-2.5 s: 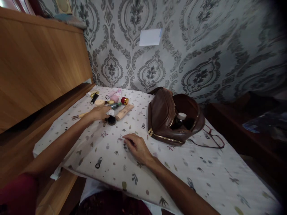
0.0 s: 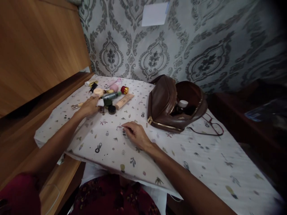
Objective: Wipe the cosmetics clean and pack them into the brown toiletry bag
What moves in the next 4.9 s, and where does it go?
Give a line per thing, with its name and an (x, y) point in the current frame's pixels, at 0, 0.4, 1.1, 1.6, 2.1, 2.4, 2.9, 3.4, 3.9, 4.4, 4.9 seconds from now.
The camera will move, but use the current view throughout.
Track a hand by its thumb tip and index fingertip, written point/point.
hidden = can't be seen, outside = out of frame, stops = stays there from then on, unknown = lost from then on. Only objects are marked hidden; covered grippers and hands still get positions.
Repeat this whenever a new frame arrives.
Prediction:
white wipe: (100, 103) (100, 101) (134, 120) (124, 118) (126, 119) (125, 122) (129, 122) (120, 125) (123, 123) (124, 122) (122, 120)
small jar with yellow lid: hidden hidden hidden (130, 121) (130, 124) (132, 123) (135, 123) (128, 127) (130, 124) (131, 124) (134, 119)
left hand: (100, 107)/(101, 101) (106, 105)/(105, 95) (141, 116)/(143, 116) (132, 107)/(135, 109) (135, 111)/(135, 114) (135, 110)/(132, 116) (133, 114)/(136, 114) (135, 115)/(130, 124) (131, 114)/(128, 119) (130, 112)/(130, 118) (128, 106)/(132, 115)
right hand: (124, 128)/(120, 127) (125, 124)/(121, 121) (128, 126)/(129, 121) (127, 123)/(129, 115) (129, 125)/(129, 115) (127, 125)/(130, 115) (131, 124)/(136, 121) (126, 129)/(124, 121) (124, 128)/(128, 119) (125, 128)/(129, 119) (130, 121)/(134, 115)

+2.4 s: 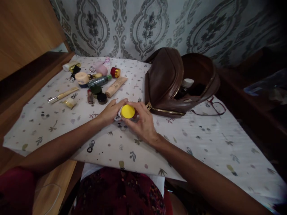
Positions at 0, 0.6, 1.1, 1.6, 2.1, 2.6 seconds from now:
white wipe: (119, 113) (125, 112) (113, 117) (117, 115) (118, 113) (115, 111)
small jar with yellow lid: (127, 112) (131, 112) (121, 117) (123, 114) (124, 114) (128, 107)
left hand: (131, 97)/(127, 105) (129, 102)/(132, 101) (130, 103)/(126, 114) (126, 102)/(123, 109) (125, 99)/(125, 108) (121, 92)/(127, 103)
right hand: (123, 116)/(125, 104) (127, 114)/(133, 110) (122, 121)/(118, 113) (119, 121)/(122, 109) (120, 120)/(124, 109) (126, 112)/(130, 104)

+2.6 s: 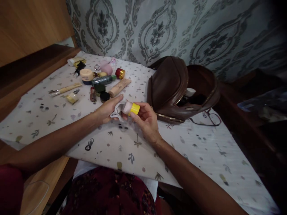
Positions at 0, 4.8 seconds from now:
right hand: (130, 113)/(134, 105) (184, 105)/(181, 107)

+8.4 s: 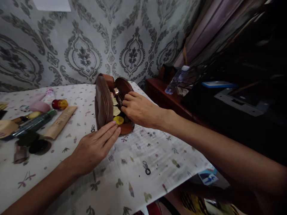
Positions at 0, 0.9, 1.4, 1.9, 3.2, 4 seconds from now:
left hand: (107, 138)/(120, 130) (92, 122)/(111, 115) stops
right hand: (124, 113)/(126, 113) (114, 127)/(118, 123) (124, 114)/(121, 121) (120, 114)/(121, 119) (114, 120)/(120, 115) (116, 118)/(117, 115)

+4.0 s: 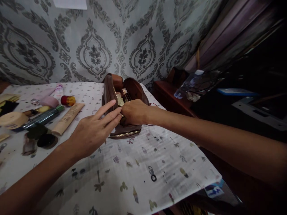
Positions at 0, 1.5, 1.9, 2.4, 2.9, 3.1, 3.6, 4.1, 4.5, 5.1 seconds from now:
white wipe: hidden hidden hidden hidden hidden hidden (38, 116) (61, 153) (30, 158) (69, 172)
slim green bottle: (44, 118) (44, 118) (44, 118) (44, 118) (49, 114) (51, 113) (47, 111) (70, 144) (65, 148) (72, 160)
left hand: (99, 123)/(120, 116) (110, 124)/(126, 119) (109, 131)/(121, 121) (49, 148)/(65, 133) (38, 120)/(42, 114) (47, 118)/(44, 113) (38, 122)/(35, 113) (56, 152)/(66, 140) (37, 147)/(41, 131) (65, 155)/(71, 160)
right hand: (123, 119)/(124, 116) (139, 141)/(129, 133) (135, 137)/(126, 130) (107, 158)/(93, 160) (74, 160)/(64, 165) (76, 160)/(65, 166) (72, 156)/(70, 150) (75, 147)/(81, 140) (76, 148)/(83, 144) (69, 172)/(71, 164)

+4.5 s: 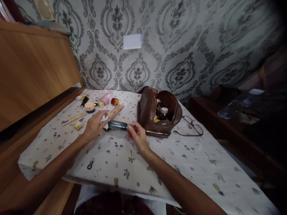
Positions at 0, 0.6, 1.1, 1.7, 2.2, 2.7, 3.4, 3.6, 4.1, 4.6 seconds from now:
white wipe: (105, 123) (118, 140) (103, 136) (120, 142) (123, 138) (120, 140) (100, 135) (98, 134) (122, 137) (99, 136)
slim green bottle: (118, 125) (119, 135) (112, 134) (107, 135) hidden hidden (110, 133) stops
left hand: (110, 118)/(111, 112) (120, 128)/(118, 135) (105, 127)/(106, 131) (124, 130)/(124, 130) (125, 134)/(123, 133) (122, 133)/(124, 132) (101, 128)/(99, 131) (100, 126)/(99, 125) (125, 130)/(121, 132) (101, 129)/(97, 135)
right hand: (127, 125)/(128, 127) (120, 139)/(120, 136) (118, 137)/(120, 133) (121, 139)/(123, 136) (119, 138)/(123, 133) (117, 138)/(123, 134) (119, 137)/(124, 133) (123, 133)/(125, 134) (122, 136)/(125, 130) (119, 138)/(120, 132)

